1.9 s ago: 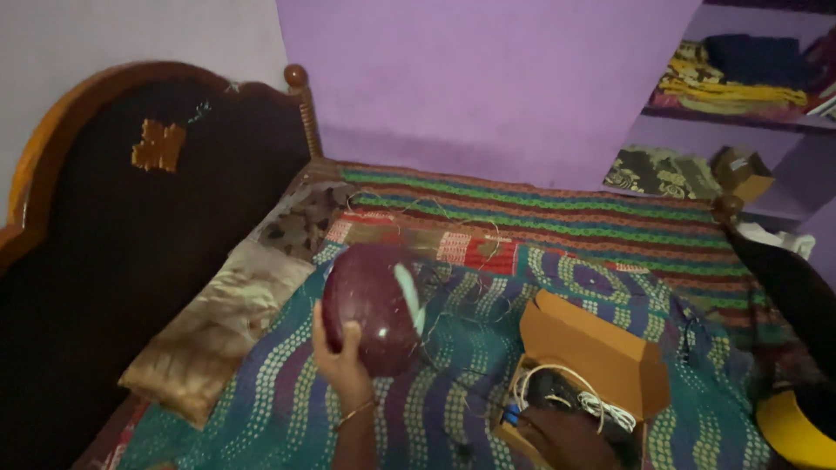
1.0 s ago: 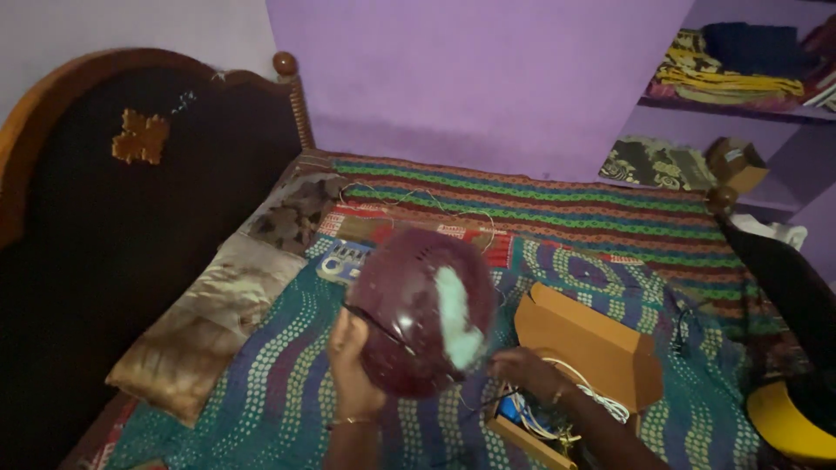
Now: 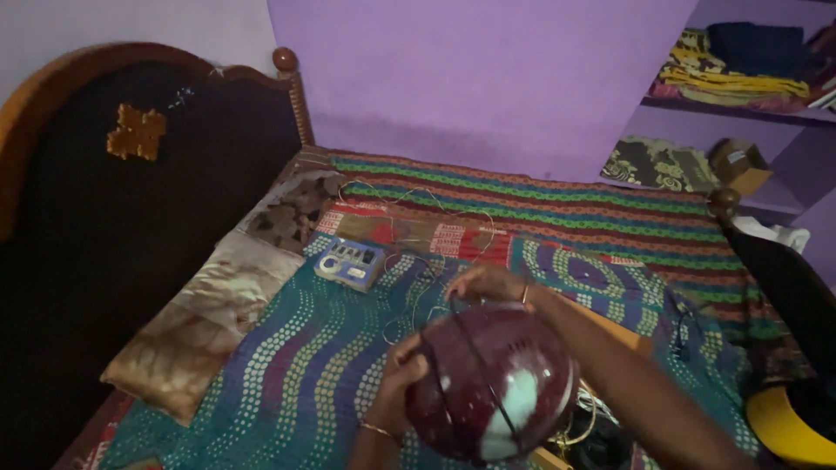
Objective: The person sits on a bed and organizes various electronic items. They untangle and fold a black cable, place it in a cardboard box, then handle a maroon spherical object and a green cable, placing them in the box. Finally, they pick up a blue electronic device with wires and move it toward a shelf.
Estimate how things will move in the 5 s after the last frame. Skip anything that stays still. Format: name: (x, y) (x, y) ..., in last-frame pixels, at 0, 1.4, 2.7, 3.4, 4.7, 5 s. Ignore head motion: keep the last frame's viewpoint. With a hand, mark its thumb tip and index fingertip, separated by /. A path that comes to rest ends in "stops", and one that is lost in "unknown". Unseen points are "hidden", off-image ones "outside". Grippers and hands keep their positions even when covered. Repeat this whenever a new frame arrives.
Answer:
maroon round device with black cord: (491, 383) (501, 420) (538, 352) outside outside outside
long thin white wire: (425, 261) (425, 261) (425, 261) (425, 261) (425, 261) (411, 330)
left hand: (423, 361)/(442, 330) (474, 375)/(480, 370) (543, 331)/(526, 296) outside/(702, 442) (462, 410)/(453, 391) (391, 439)/(387, 416)
right hand: (460, 294)/(451, 296) (527, 354)/(509, 335) (581, 376)/(558, 364) outside (590, 469)/(583, 463) (423, 374)/(428, 362)

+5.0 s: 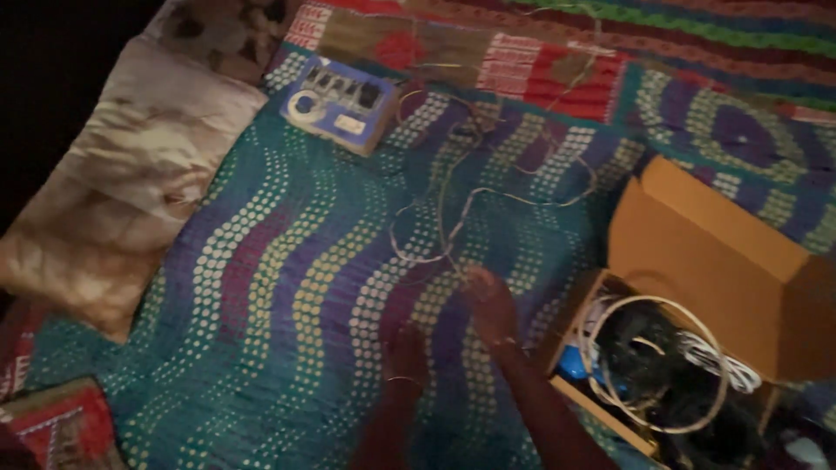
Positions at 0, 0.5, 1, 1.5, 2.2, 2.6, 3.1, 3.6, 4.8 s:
long thin white wire: (451, 215) (446, 216) (435, 209) (436, 220) stops
left hand: (422, 349)/(418, 321) (409, 330)/(408, 323) (416, 311)/(398, 295) (424, 325)/(404, 287) (430, 312)/(408, 280) (500, 356)/(477, 313) (439, 390)/(435, 371) (374, 284)/(366, 285) (454, 370)/(458, 340)
right hand: (464, 288)/(472, 268) (466, 361)/(474, 373) (455, 332)/(460, 333) (453, 180)/(472, 144) (512, 348)/(498, 351) (712, 420)/(699, 437) (716, 430)/(671, 414) (499, 423)/(489, 377) (480, 365)/(480, 361)

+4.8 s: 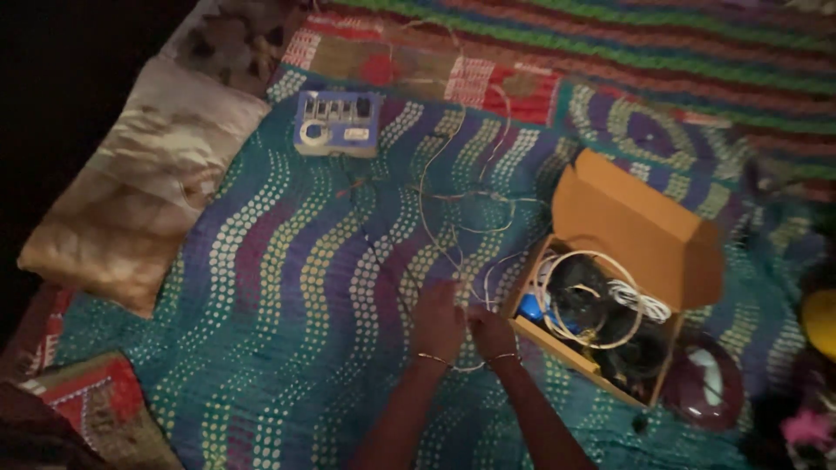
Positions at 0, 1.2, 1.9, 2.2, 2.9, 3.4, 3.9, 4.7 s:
green cable: (468, 298) (636, 384) (573, 412) (626, 461) outside (608, 449) (633, 460) (576, 426)
left hand: (457, 308)/(459, 285) (613, 467)/(605, 444) (547, 426)/(546, 409) outside/(559, 449) outside (595, 395)/(617, 380) (576, 468)/(608, 423) (544, 417)/(577, 426)
right hand: (469, 318)/(468, 317) (769, 284)/(729, 263) (612, 391)/(599, 370) (670, 412)/(617, 452) outside/(570, 445) outside (706, 460)/outside (607, 419)/(569, 406)

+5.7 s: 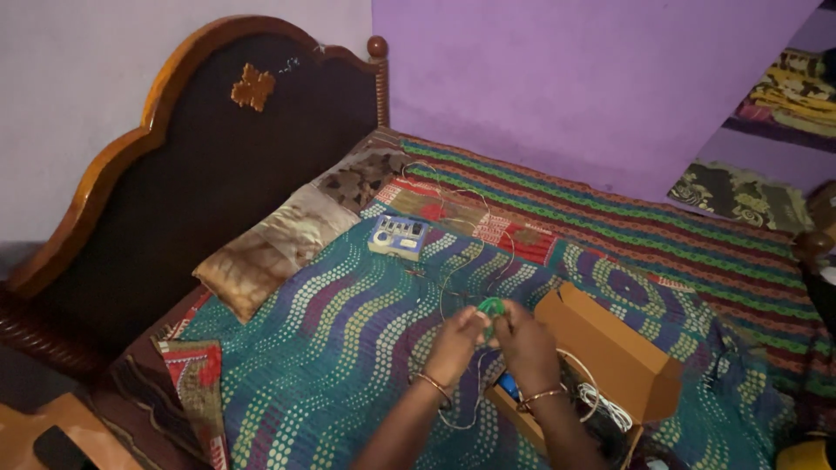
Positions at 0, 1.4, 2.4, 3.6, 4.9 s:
left hand: (479, 318)/(488, 324) (481, 303)/(488, 304) (470, 303)/(474, 298) (486, 311)/(493, 293) (492, 309)/(490, 310)
right hand: (495, 317)/(492, 312) (512, 316)/(493, 313) (507, 311)/(508, 316) (505, 318)/(508, 330) (514, 319)/(507, 311)

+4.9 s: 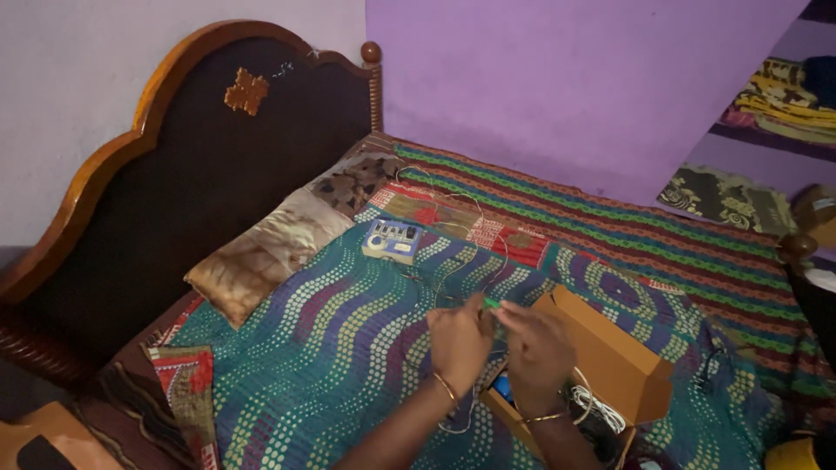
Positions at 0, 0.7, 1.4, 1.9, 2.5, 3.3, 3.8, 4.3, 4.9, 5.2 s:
green cable: (491, 309) (489, 302) (486, 326) (489, 322) (486, 311) (487, 343) (486, 318) (504, 353) (570, 421) (573, 389)
left hand: (488, 309)/(485, 309) (472, 299)/(475, 291) (476, 321)/(485, 309) (471, 309)/(484, 301) (482, 312)/(477, 298) (474, 344)/(478, 338) (466, 314)/(473, 317) (489, 345)/(490, 358) (561, 425)/(552, 424) (566, 395)/(560, 389)
right hand: (510, 317)/(502, 309) (499, 313)/(500, 303) (500, 314)/(487, 315) (504, 313)/(497, 305) (503, 309)/(505, 300) (497, 332)/(485, 328) (502, 318)/(499, 315) (518, 364)/(508, 361) (578, 431)/(584, 433) (579, 400)/(585, 400)

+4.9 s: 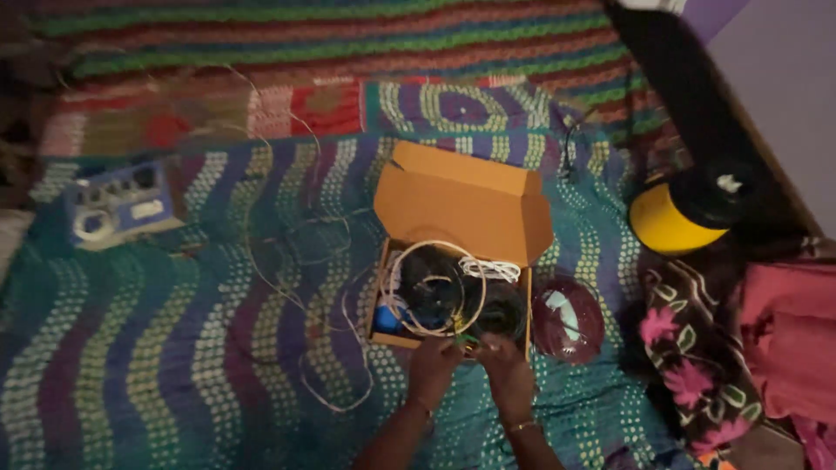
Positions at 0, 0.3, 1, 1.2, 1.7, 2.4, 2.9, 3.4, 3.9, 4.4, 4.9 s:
green cable: (469, 342) (458, 288) (455, 291) (455, 291) (455, 291) (455, 291) (455, 291) (455, 291) (455, 291) (455, 291) hidden
cardboard box with hinged lid: (458, 255) (458, 255) (458, 255) (458, 255) (458, 255) (451, 243) (458, 288) (467, 283) (478, 252) (472, 264) (471, 292)
left hand: (461, 349)/(453, 348) (454, 296)/(445, 293) (441, 291)/(423, 253) (442, 294)/(424, 255) (308, 356)/(302, 339) (411, 264)/(381, 241) (313, 267)/(340, 248) (341, 232)/(344, 227) (432, 222)/(417, 191) (424, 232)/(418, 198) (360, 258)/(368, 247)
right hand: (482, 351)/(488, 344) (469, 297)/(474, 293) (452, 302)/(472, 274) (457, 305)/(476, 278) (404, 284)/(425, 262) (553, 225)/(532, 231) (553, 287)/(553, 279) (554, 318)/(555, 314) (535, 376)/(537, 372) (563, 387)/(589, 377) (598, 287)/(559, 277)

